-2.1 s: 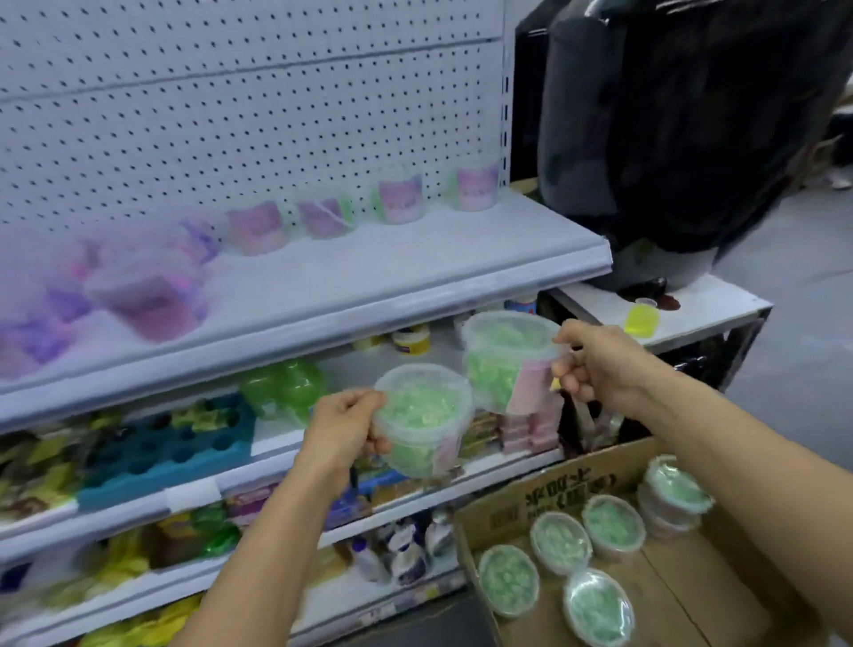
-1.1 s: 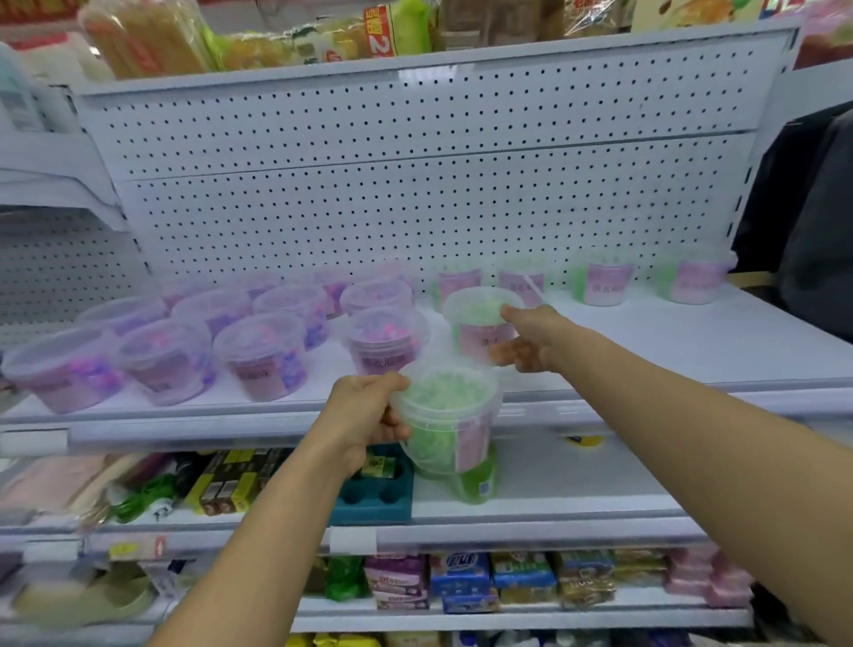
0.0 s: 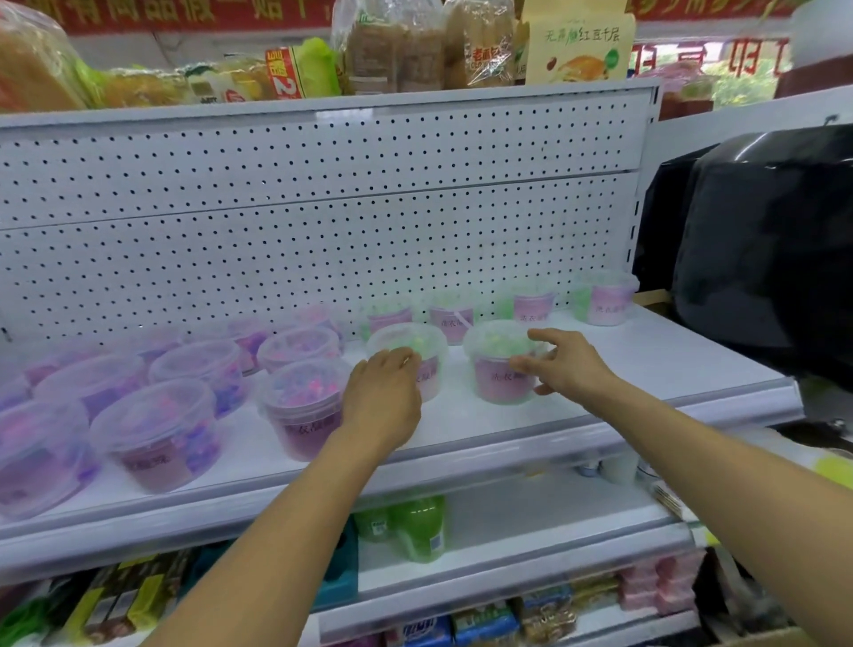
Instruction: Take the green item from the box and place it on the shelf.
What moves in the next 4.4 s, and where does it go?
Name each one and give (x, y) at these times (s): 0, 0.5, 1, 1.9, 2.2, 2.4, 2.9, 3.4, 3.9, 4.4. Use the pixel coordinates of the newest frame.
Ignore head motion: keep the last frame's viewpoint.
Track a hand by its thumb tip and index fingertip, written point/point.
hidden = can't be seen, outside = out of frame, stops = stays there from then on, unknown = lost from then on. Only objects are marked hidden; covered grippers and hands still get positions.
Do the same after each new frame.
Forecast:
clear tub of green pods: (504, 360) (496, 344) stops
clear tub of green pods: outside outside outside outside outside outside (819, 601) (702, 380) (589, 338) (581, 320)
clear tub of green pods: outside outside outside outside outside outside (699, 622) (631, 417) (565, 380) (663, 366)
left hand: (407, 383)/(416, 348) (428, 374)/(421, 343) (678, 514)/(635, 455) unknown
right hand: (508, 359)/(528, 332) (506, 344)/(523, 317) (716, 477)/(697, 444) outside outside outside (851, 558)/(822, 541) (751, 335)/(731, 333) (630, 316)/(629, 319) (701, 360)/(675, 342)

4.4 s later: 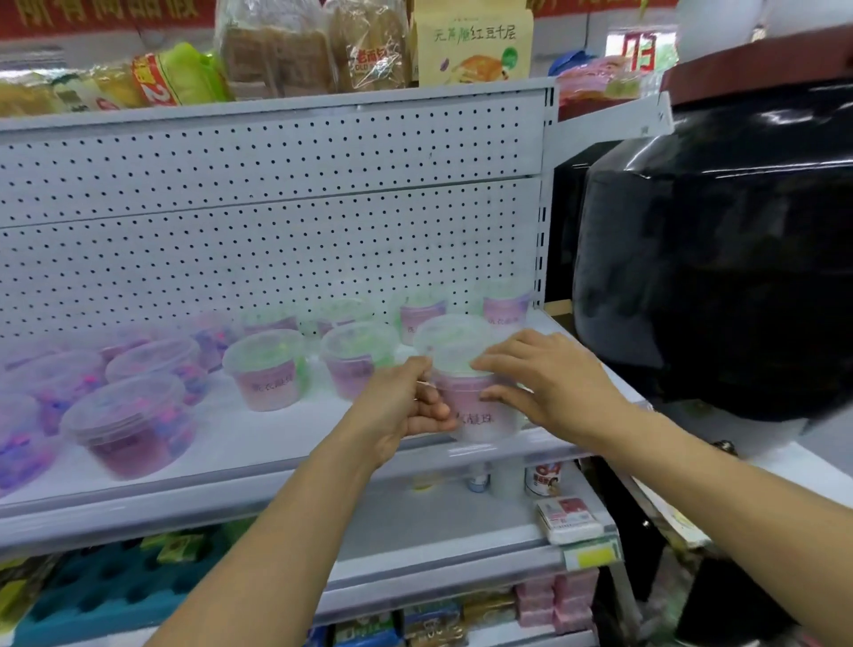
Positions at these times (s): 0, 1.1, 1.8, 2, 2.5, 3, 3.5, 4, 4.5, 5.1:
clear tub of green pods: (475, 391) (545, 334) stops
clear tub of green pods: outside outside outside outside outside outside (455, 565) (285, 399) (286, 401) (254, 402)
clear tub of green pods: outside outside outside outside outside outside (332, 633) (121, 536) (137, 495) (325, 424)
left hand: (434, 358)/(438, 381) (502, 369)/(484, 325) outside outside outside outside (277, 614)/outside (61, 520)/(49, 556) (77, 480)/(70, 506) (247, 399)/(259, 413)
right hand: (484, 390)/(477, 368) (562, 357)/(563, 311) outside outside outside outside (509, 531)/(503, 550) (312, 388)/(309, 391) (296, 375)/(326, 379) (321, 429)/(326, 392)

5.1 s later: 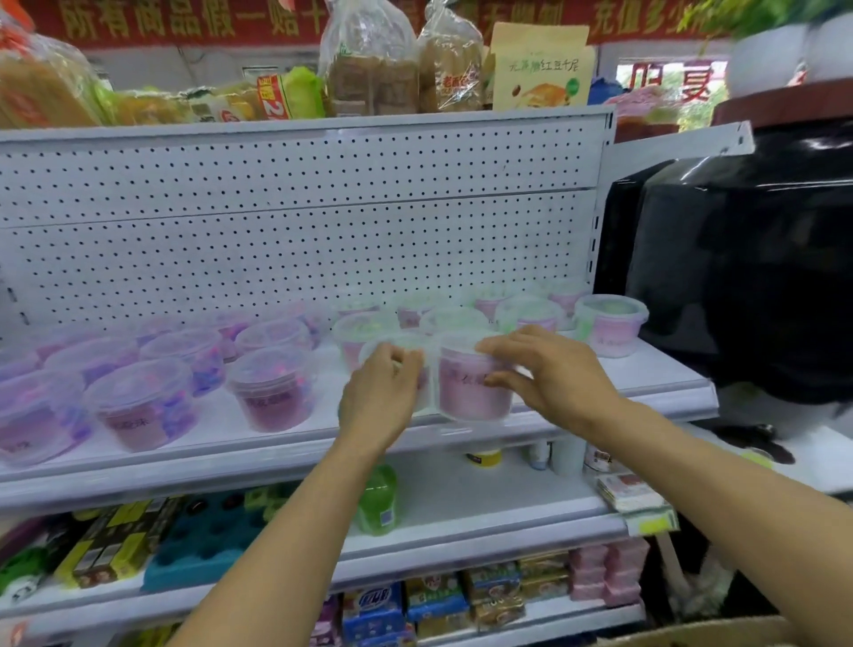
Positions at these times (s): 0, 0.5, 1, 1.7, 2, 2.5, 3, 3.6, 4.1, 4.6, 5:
clear tub of green pods: (475, 376) (496, 365) stops
clear tub of green pods: outside outside outside outside outside outside (727, 638) (600, 482) (539, 427) (545, 413) (632, 372)
clear tub of green pods: outside outside outside outside outside outside outside (747, 506) (613, 348) (644, 335) (644, 335)
left hand: (413, 354)/(415, 368) (397, 374)/(410, 352) (451, 399)/(433, 361) outside outside outside (704, 625)/outside (568, 460)/(574, 507) (505, 411)/(517, 438) (522, 392)/(517, 418) (611, 345)/(615, 380)
right hand: (485, 375)/(479, 350) (510, 362)/(500, 338) (537, 393)/(527, 344) outside outside outside outside (760, 461)/(784, 481) (630, 340)/(618, 329) (604, 318)/(596, 304) (662, 383)/(644, 353)

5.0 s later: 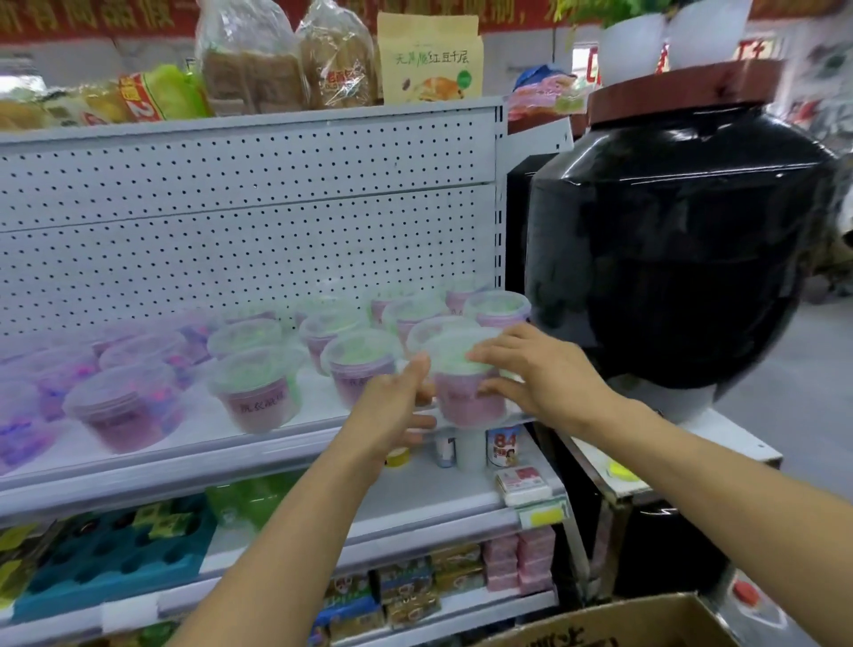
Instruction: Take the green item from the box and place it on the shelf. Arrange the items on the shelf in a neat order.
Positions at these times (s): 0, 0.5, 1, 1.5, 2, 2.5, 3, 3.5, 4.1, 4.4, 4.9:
clear tub of green pods: (497, 311) (497, 311) (497, 311) (497, 311) (497, 311) (497, 311) (471, 307) stops
clear tub of green pods: (467, 376) (531, 349) (522, 345) (526, 344) (526, 344) (526, 344) (526, 344) (523, 343) (500, 342) stops
clear tub of green pods: (436, 334) (450, 345) (453, 349) (447, 357) (447, 357) (447, 357) (447, 357) (449, 355) (435, 357) stops
clear tub of green pods: (316, 307) (316, 307) (316, 307) (316, 307) (316, 307) (316, 307) (316, 307) (316, 307) (316, 307) (316, 307) (333, 306)
clear tub of green pods: (391, 302) (391, 302) (391, 302) (391, 302) (404, 289) stops
left hand: (426, 353)/(439, 387) (455, 370)/(446, 337) (462, 363)/(452, 337) (387, 279)/(387, 294) (399, 271)/(382, 294) (409, 284)/(407, 287) (414, 317)/(402, 311) (452, 339)/(444, 328) (446, 350)/(419, 331) (442, 347)/(419, 328) (335, 274)/(327, 292)
right hand: (480, 388)/(470, 357) (539, 345)/(533, 325) (533, 357)/(527, 330) (474, 263)/(495, 280) (457, 279)/(468, 298) (463, 286)/(466, 280) (471, 312)/(468, 298) (504, 314)/(505, 309) (494, 341)/(490, 320) (488, 340)/(490, 320) (429, 283)/(429, 289)

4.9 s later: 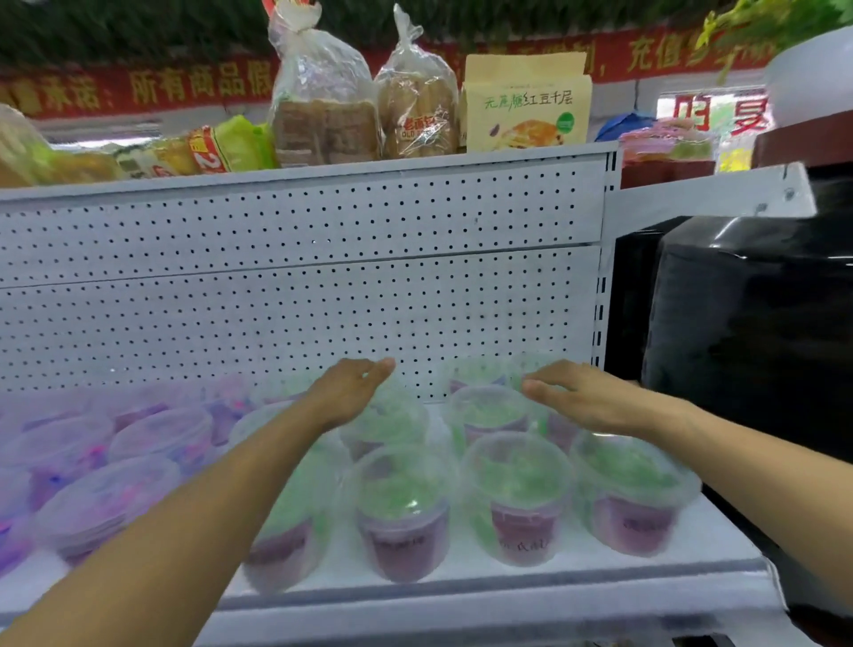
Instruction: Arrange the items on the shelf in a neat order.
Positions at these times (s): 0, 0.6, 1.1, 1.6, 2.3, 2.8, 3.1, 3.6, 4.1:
clear tub of green pods: (384, 427) (384, 427) (384, 427) (405, 420) stops
clear tub of green pods: (517, 494) (517, 494) (517, 494) (517, 494) (517, 494) (512, 494) (508, 501) (502, 516) (502, 516)
clear tub of green pods: (283, 390) (283, 390) (283, 390) (283, 390) (283, 390) (283, 390) (283, 390) (288, 390) (331, 389)
clear tub of green pods: (390, 386) (410, 385) (405, 381) (405, 381) (405, 381) (405, 381) (405, 381) (405, 381) (393, 391)
left hand: (393, 360)/(382, 378) (394, 388)/(397, 382) (391, 388)/(392, 377) (391, 441)/(382, 415) (385, 423)/(382, 423) (390, 522)/(384, 468) (364, 523)/(360, 462) (251, 380)/(231, 394) (297, 385)/(275, 382)
right hand: (520, 384)/(515, 386) (469, 369)/(492, 390) (475, 396)/(472, 383) (477, 425)/(478, 410) (474, 427)/(472, 404) (493, 513)/(490, 460) (482, 490)/(490, 490) (369, 371)/(386, 376) (368, 382)/(402, 390)

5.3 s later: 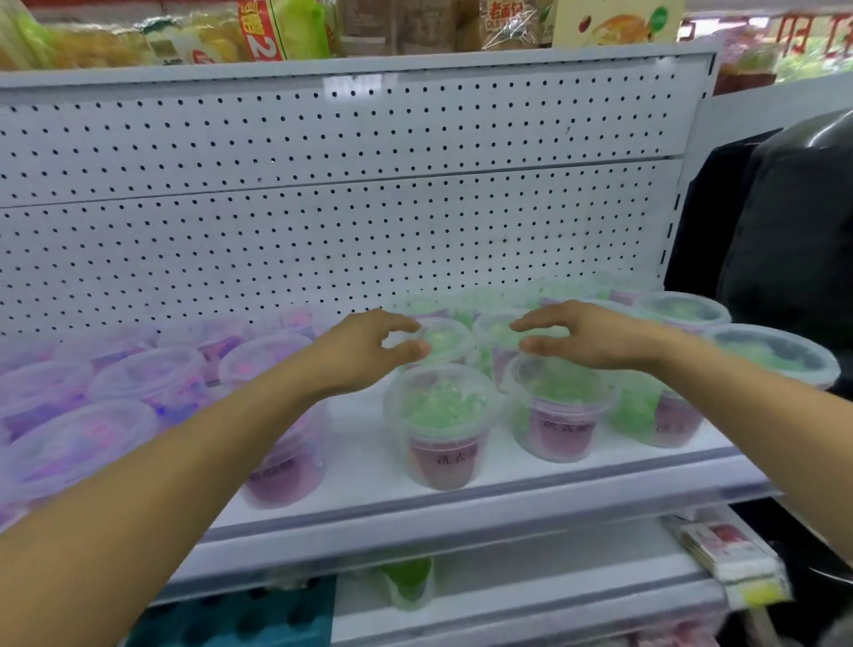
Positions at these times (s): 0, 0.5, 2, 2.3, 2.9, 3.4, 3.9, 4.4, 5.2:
clear tub of green pods: (443, 423) (460, 419) hidden hidden hidden hidden (322, 446) (322, 446) hidden
clear tub of purple pods: (284, 460) (284, 460) (284, 460) (284, 460) (284, 460) (284, 460) (284, 460) (229, 450) (230, 447)
clear tub of purple pods: (73, 447) (73, 447) (73, 447) (73, 447) (73, 447) (73, 447) (73, 447) (120, 468) (143, 466)
clear tub of purple pods: (264, 360) (264, 360) (264, 360) (264, 360) (264, 360) (250, 378) stops
clear tub of purple pods: (291, 323) (291, 323) (279, 332) (277, 333) (264, 330) (268, 325) (268, 325) (268, 325) hidden
clear tub of purple pods: (207, 339) (207, 339) (227, 335) (235, 336) (214, 335) stops
left hand: (430, 343)/(422, 324) (470, 446)/(450, 371) (208, 337)/(187, 332) (213, 334)/(192, 330) (183, 321)/(186, 328) (152, 383)/(165, 362) (77, 404)/(116, 374) (98, 468)/(91, 420) outside/(15, 360)
right hand: (519, 345)/(508, 328) (554, 422)/(527, 369) (256, 331)/(283, 326) (247, 331)/(279, 317) (244, 326)/(264, 307) (219, 379)/(258, 347) (197, 407)/(215, 366) (172, 474)/(186, 418) (112, 333)/(137, 328)

